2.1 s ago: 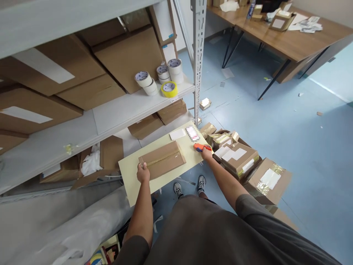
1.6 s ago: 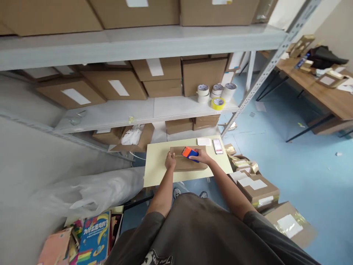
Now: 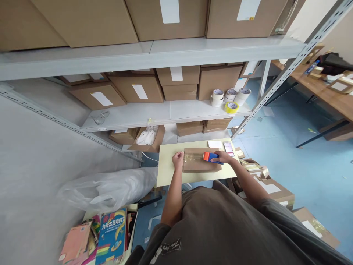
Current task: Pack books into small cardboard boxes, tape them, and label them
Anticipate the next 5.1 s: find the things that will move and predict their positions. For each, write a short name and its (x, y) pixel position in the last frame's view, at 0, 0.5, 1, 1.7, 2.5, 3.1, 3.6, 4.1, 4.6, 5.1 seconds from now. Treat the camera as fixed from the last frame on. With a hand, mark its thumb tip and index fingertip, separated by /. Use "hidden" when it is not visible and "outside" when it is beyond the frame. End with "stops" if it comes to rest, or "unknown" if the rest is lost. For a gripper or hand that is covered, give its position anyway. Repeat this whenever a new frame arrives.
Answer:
small brown cardboard box: (202, 160) (202, 160) (202, 160) (209, 161) (193, 159) (180, 157) (206, 157) (199, 153) (183, 153) (197, 156)
orange and blue tape dispenser: (211, 158) (204, 155) (202, 156) (217, 157) (203, 152) (183, 150) (218, 153) (224, 155) (180, 146) (190, 153)
left hand: (183, 152)/(184, 155) (176, 155)/(179, 159) (184, 159)/(182, 159) (193, 156)/(189, 158) unknown
right hand: (210, 160)/(217, 159) (202, 160)/(209, 157) (200, 159)/(205, 156) (216, 159)/(221, 157) (202, 153)/(210, 155) (180, 152)/(187, 150) (217, 154)/(224, 155) (221, 154)/(228, 159) (178, 147)/(185, 148) (188, 155)/(194, 153)

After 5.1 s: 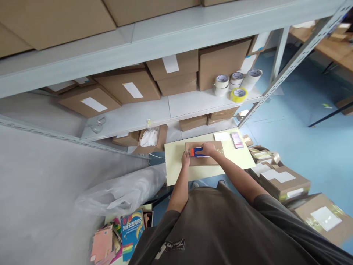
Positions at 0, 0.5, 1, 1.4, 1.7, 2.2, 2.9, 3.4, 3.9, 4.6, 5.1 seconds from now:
small brown cardboard box: (205, 154) (208, 153) (194, 151) (184, 153) (198, 151) (199, 149) (198, 149) (197, 146) stops
orange and blue tape dispenser: (197, 152) (243, 151) (207, 148) (182, 150) (198, 147) (218, 147) (227, 156) stops
left hand: (187, 151)/(188, 151) (193, 149)/(193, 151) (176, 150)/(175, 152) (173, 146)/(174, 146) (185, 144)/(186, 144) (188, 143)/(188, 143) (187, 143)/(187, 143) (191, 155)/(187, 152) (193, 148)/(190, 143) (218, 134)/(215, 130) (217, 134)/(217, 134)
right hand: (195, 154)/(201, 151) (243, 152)/(249, 152) (207, 149)/(216, 150) (179, 153)/(187, 147) (196, 149)/(203, 145) (218, 148)/(223, 144) (214, 147)/(212, 145) (212, 155)/(210, 152) (214, 150)/(217, 144) (224, 140)/(225, 135) (222, 141)/(222, 135)

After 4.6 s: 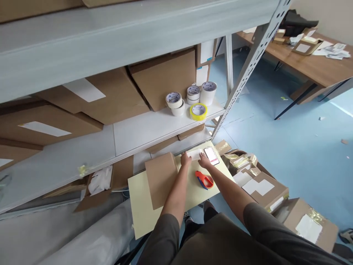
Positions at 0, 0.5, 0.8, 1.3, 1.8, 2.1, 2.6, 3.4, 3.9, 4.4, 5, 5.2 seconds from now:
white adhesive label: hidden hidden hidden hidden hidden hidden hidden (199, 156) (156, 181) (141, 197) (172, 201) (180, 188)
stack of white labels: (194, 155) (194, 156) (194, 156) (197, 156) (194, 155) (196, 154) (205, 151) (205, 150) (197, 156) stops
left hand: (191, 156)/(187, 151) (190, 155)/(190, 154) (190, 154)/(191, 154) (191, 156)/(193, 153) (188, 158)/(189, 157) (194, 151)/(195, 153) (200, 158)/(197, 156) (201, 155)/(198, 151) (161, 187)/(162, 183) (145, 207)/(148, 198) (172, 202)/(173, 197) (174, 198)/(177, 196)
right hand: (199, 161)/(199, 153) (198, 161)/(196, 153) (198, 155)/(199, 153) (203, 154)/(206, 157) (201, 158)/(202, 151) (196, 159)/(195, 156) (211, 154)/(211, 152) (211, 157)/(212, 154) (167, 183)/(167, 175) (154, 209)/(157, 207) (170, 205)/(172, 203) (176, 202)/(178, 200)

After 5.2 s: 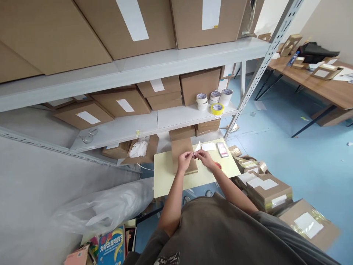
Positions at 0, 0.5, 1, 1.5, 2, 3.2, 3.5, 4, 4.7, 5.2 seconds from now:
white adhesive label: (197, 148) (204, 147) (205, 145) (205, 145) (204, 146) (201, 147) (176, 149) (143, 161) (135, 160) (175, 152)
translucent label backing paper: hidden hidden hidden hidden hidden hidden (195, 147) (157, 151) hidden hidden
left hand: (193, 153)/(195, 155) (200, 153)/(201, 152) (201, 151)/(201, 150) (202, 151)/(201, 150) (202, 151)/(202, 150) (198, 151)/(198, 153) (171, 149)/(173, 152) (139, 163)/(143, 164) (138, 164)/(141, 165) (174, 157)/(172, 157)
right hand: (195, 154)/(195, 157) (201, 151)/(201, 155) (202, 150)/(202, 153) (203, 150)/(201, 153) (202, 150)/(202, 153) (199, 151)/(202, 154) (202, 147)/(206, 149) (157, 152)/(160, 151) (141, 157)/(145, 163) (178, 157)/(180, 159)

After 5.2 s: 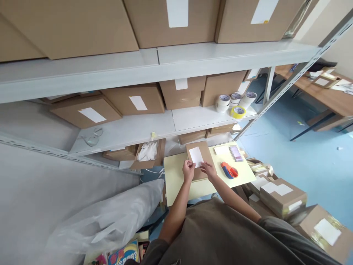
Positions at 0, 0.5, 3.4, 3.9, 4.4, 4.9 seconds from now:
small brown cardboard box: (201, 160) (200, 160) (343, 231) outside outside outside
left hand: (195, 163)/(192, 162) (201, 165)/(196, 162) (326, 236)/(317, 208) outside outside outside
right hand: (201, 162)/(201, 164) (207, 165)/(209, 159) (332, 255)/(343, 256) outside outside outside

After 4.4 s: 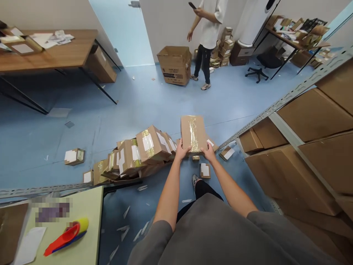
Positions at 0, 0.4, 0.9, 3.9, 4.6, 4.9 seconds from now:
small brown cardboard box: (194, 134) (188, 137) (188, 145) hidden hidden hidden
orange and blue tape dispenser: (67, 236) (67, 236) (67, 236) outside outside outside
right hand: (201, 147)/(205, 141) (196, 146)/(197, 140) (189, 143)/(190, 136) outside outside outside

